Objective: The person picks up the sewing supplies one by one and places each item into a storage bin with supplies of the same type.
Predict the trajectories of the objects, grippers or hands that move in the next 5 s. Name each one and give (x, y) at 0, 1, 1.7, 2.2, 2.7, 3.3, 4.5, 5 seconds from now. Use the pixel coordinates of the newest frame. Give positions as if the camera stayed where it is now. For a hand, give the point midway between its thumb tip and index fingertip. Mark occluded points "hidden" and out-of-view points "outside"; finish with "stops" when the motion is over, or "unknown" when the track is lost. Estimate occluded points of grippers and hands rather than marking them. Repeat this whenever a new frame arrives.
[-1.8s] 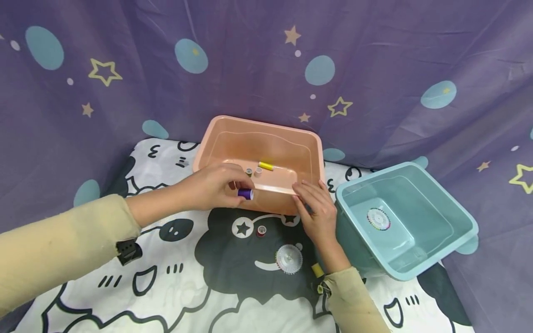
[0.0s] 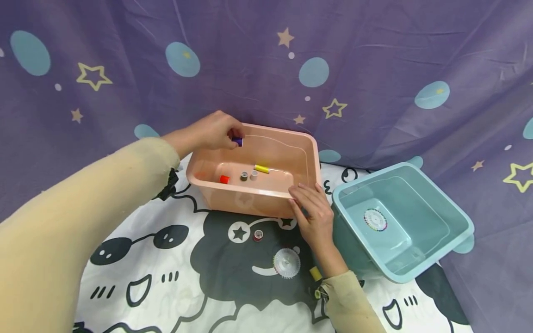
purple thread spool: (238, 142) (242, 170) stops
left hand: (233, 142) (232, 147) (235, 143) (231, 150) (230, 159) (221, 176) (227, 218) (232, 230)

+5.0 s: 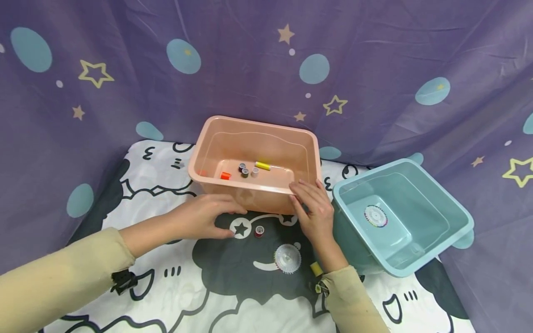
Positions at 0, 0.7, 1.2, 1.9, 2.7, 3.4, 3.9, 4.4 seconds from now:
red thread spool: (259, 231) (259, 231) (259, 231) (259, 231) (260, 231) (251, 228) (245, 222) (242, 209)
left hand: (234, 225) (246, 230) (249, 230) (253, 231) (254, 233) (246, 230) (239, 224) (236, 211)

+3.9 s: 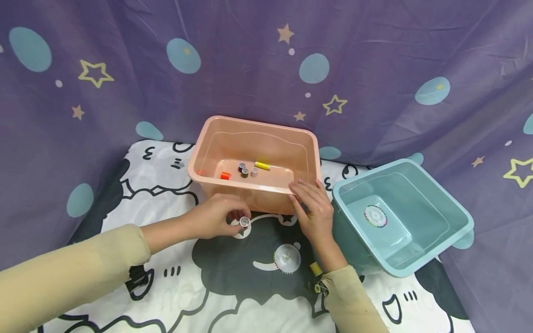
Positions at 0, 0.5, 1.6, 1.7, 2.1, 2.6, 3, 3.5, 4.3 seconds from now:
red thread spool: (244, 222) (241, 209) (241, 149) (242, 146) (245, 137) (241, 136) (237, 136) (219, 169) (219, 169)
left hand: (239, 224) (235, 211) (233, 151) (233, 147) (237, 139) (232, 139) (230, 139) (228, 138) (230, 144)

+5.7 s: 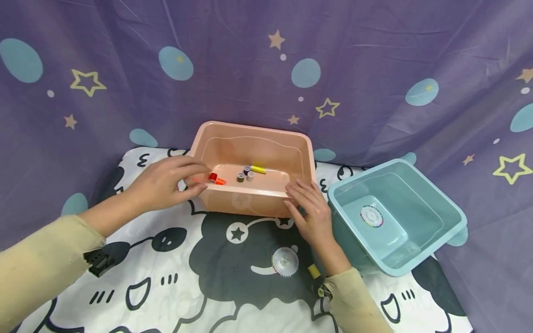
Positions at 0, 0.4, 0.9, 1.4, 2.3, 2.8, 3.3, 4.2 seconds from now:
right hand: (280, 194) (278, 201) (279, 224) (278, 246) (286, 258) (298, 263) (305, 270) (305, 269)

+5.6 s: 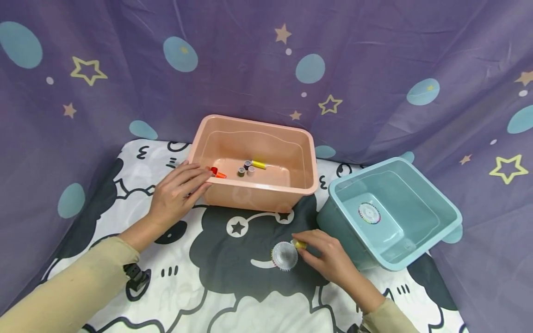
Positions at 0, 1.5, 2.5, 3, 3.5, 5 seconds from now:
short yellow thread spool: (300, 244) (262, 157) (262, 133) (261, 139) (262, 148) (287, 175)
right hand: (289, 244) (252, 155) (250, 135) (252, 141) (255, 149) (262, 150)

